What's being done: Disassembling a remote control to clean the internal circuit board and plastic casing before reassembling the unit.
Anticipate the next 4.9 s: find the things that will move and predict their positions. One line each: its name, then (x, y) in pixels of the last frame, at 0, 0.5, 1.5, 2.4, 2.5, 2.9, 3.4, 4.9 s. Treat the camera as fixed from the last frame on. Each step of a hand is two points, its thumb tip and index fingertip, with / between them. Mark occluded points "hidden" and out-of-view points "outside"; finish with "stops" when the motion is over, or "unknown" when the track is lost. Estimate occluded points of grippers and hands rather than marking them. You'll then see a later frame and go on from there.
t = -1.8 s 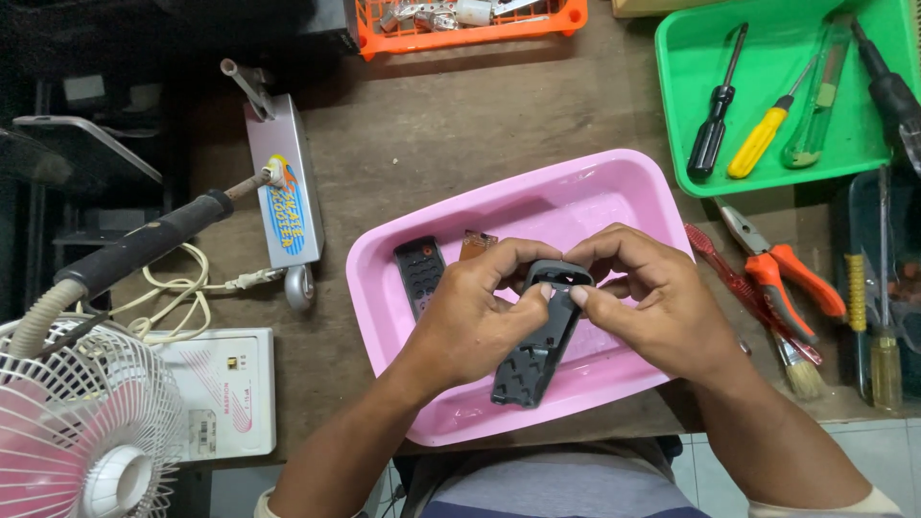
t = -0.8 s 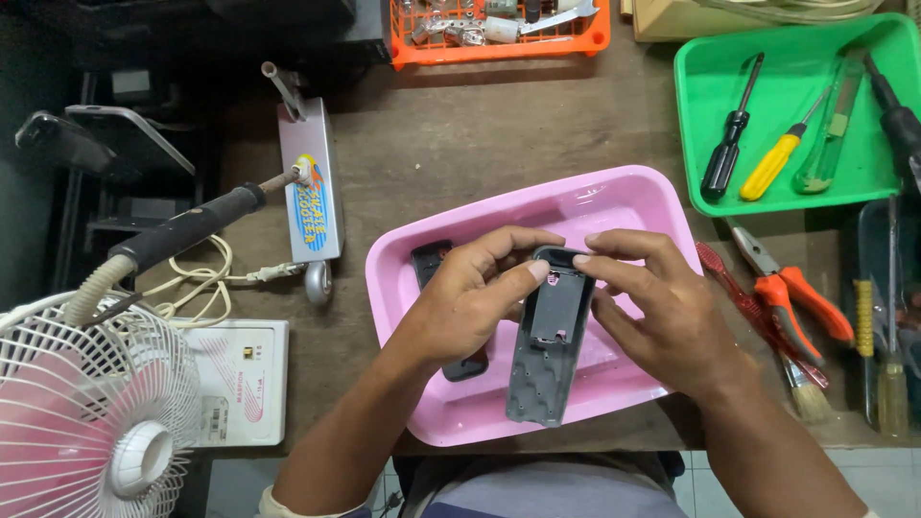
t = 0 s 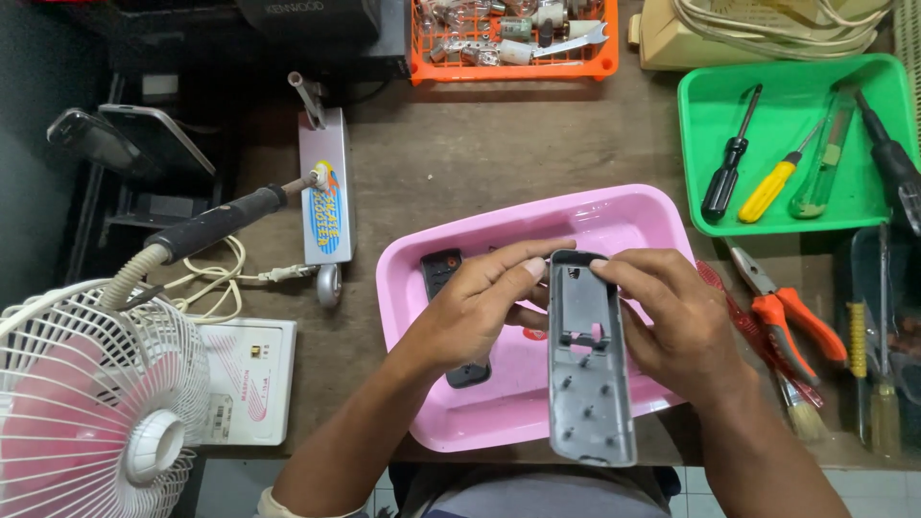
gray remote control back casing: (589, 355) (654, 267) (614, 217) (628, 223) (628, 224) (628, 225) (611, 199) (553, 176)
left hand: (537, 265)/(574, 240) (564, 312)/(579, 272) (569, 318)/(573, 290) (570, 313)/(573, 285) (569, 314)/(575, 287) (570, 309)/(576, 281) (541, 282)/(566, 253) (488, 223)/(502, 197)
right hand: (606, 289)/(595, 265) (609, 307)/(599, 295) (614, 308)/(605, 285) (610, 303)/(589, 289) (612, 306)/(590, 292) (615, 315)/(594, 292) (724, 307)/(715, 286) (771, 363)/(806, 341)

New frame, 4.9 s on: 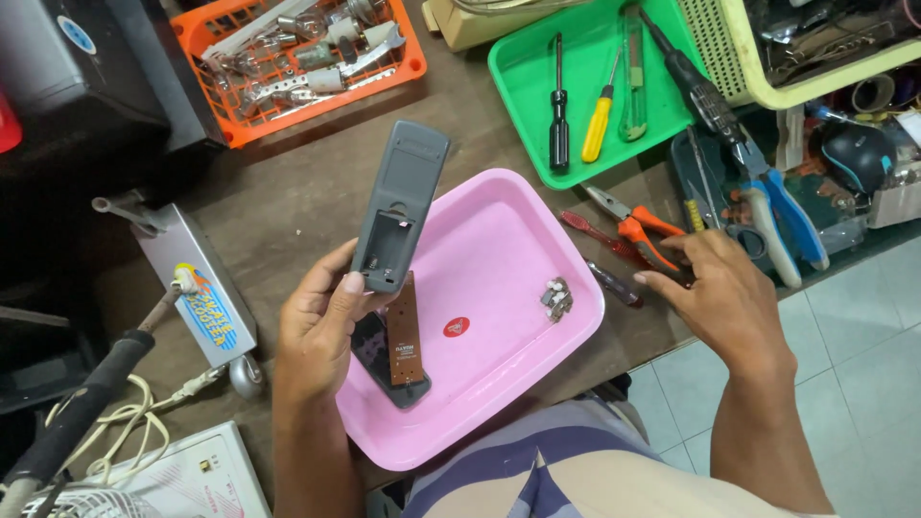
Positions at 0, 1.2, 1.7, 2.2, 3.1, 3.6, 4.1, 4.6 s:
gray remote control back casing: (399, 207) (442, 262) (470, 313) (486, 364) (489, 375) (491, 377) stops
small red screwdriver: (607, 279) (594, 285) (632, 285) (452, 364) (443, 379) (440, 383) (435, 381) (433, 379)
left hand: (354, 279)/(363, 240) (387, 325)/(391, 291) (398, 333)/(423, 314) (413, 334)/(446, 333) (422, 340)/(454, 351) (422, 345)/(455, 356) stops
right hand: (641, 279)/(664, 247) (607, 293)/(604, 262) (673, 297)/(676, 270) (544, 363)/(503, 328) (515, 354)/(486, 345) stops

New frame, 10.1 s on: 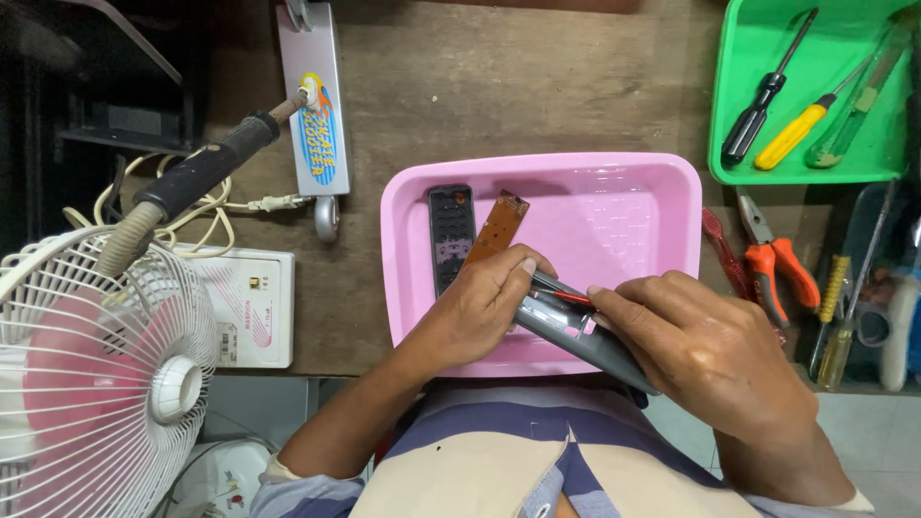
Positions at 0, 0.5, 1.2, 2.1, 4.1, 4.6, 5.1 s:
gray remote control back casing: (581, 329) (579, 324) (582, 318) (562, 266) (569, 300) stops
small red screwdriver: (586, 301) (585, 296) (595, 298) (660, 237) (602, 276) (596, 276) (628, 272)
left hand: (529, 262)/(550, 287) (528, 256)/(548, 279) (528, 253)/(551, 274) (518, 280)/(524, 255) unknown
right hand: (618, 315)/(595, 294) (607, 310)/(595, 291) (618, 313)/(608, 291) (671, 250)/(667, 233) (596, 313)/(599, 265) (595, 313)/(589, 265) (624, 285)/(630, 260)

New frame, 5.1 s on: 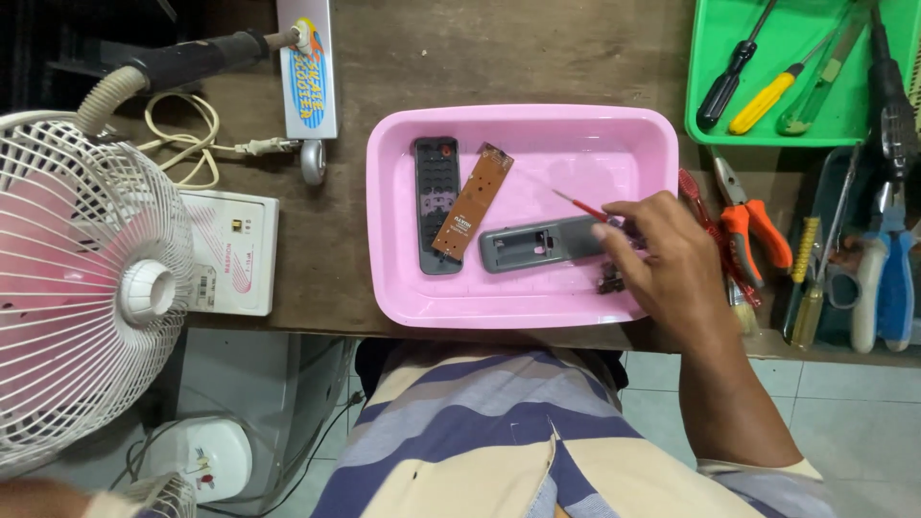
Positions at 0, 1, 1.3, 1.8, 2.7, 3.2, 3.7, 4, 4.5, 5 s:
gray remote control back casing: (544, 243) (554, 239) (566, 223) (590, 241) (587, 233) (592, 220) (589, 215) (594, 214) (595, 220) (600, 222)
small red screwdriver: (602, 217) (718, 202) (720, 232) (672, 198) (669, 171) (678, 153) (688, 161) (701, 160) (701, 169) (726, 171)
left hand: outside (538, 272)/(533, 225) (547, 261)/(531, 214) (577, 283)/(563, 228) (500, 220)/(483, 185) (548, 256)/(558, 222) (541, 250)/(543, 235) (539, 250)/(547, 225) (539, 252)/(551, 230) (554, 274)/(565, 243)
right hand: (597, 230)/(603, 206) (713, 221)/(726, 209) (723, 233)/(729, 226) (632, 217)/(646, 197) (639, 177)/(636, 170) (647, 162)/(642, 159) (653, 170)/(651, 163) (664, 168)/(660, 163) (659, 181)/(661, 174) (718, 189)/(701, 169)

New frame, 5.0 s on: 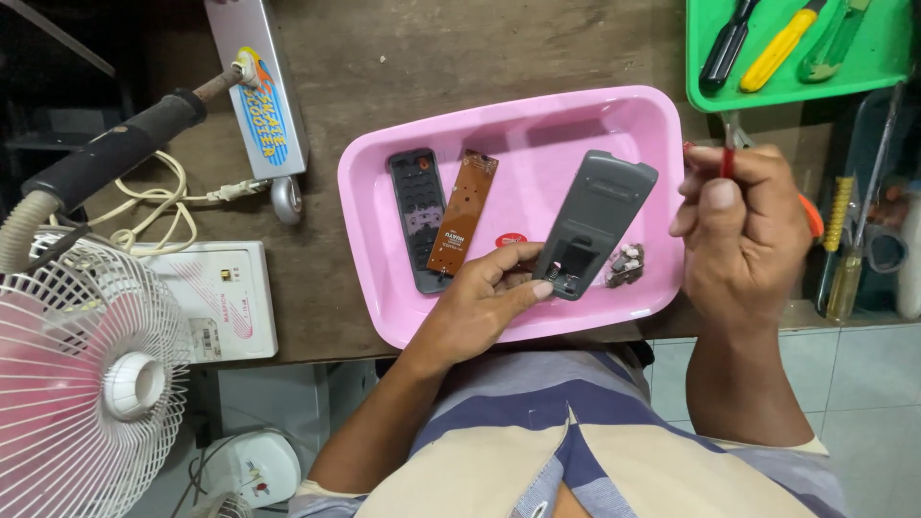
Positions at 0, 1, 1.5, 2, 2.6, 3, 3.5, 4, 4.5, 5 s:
gray remote control back casing: (593, 224) (570, 212) (575, 211) (567, 206) stops
small red screwdriver: (728, 161) (586, 270) (576, 272) stops
left hand: (548, 287)/(559, 247) (541, 285)/(539, 247) (544, 284)/(545, 248) (540, 284)/(540, 246) (542, 283)/(543, 247) (540, 281)/(541, 246) (538, 281)/(536, 244) (539, 278)/(538, 244) (536, 275)/(534, 240) (534, 276)/(531, 243)
right hand: (719, 187)/(700, 157) (600, 284)/(593, 265) (595, 299)/(585, 272) (585, 287)/(584, 278) (585, 285)/(585, 279) (587, 286)/(582, 274) (598, 295)/(586, 282) (598, 291)/(587, 274) (589, 282)/(586, 279) (594, 287)/(583, 282)

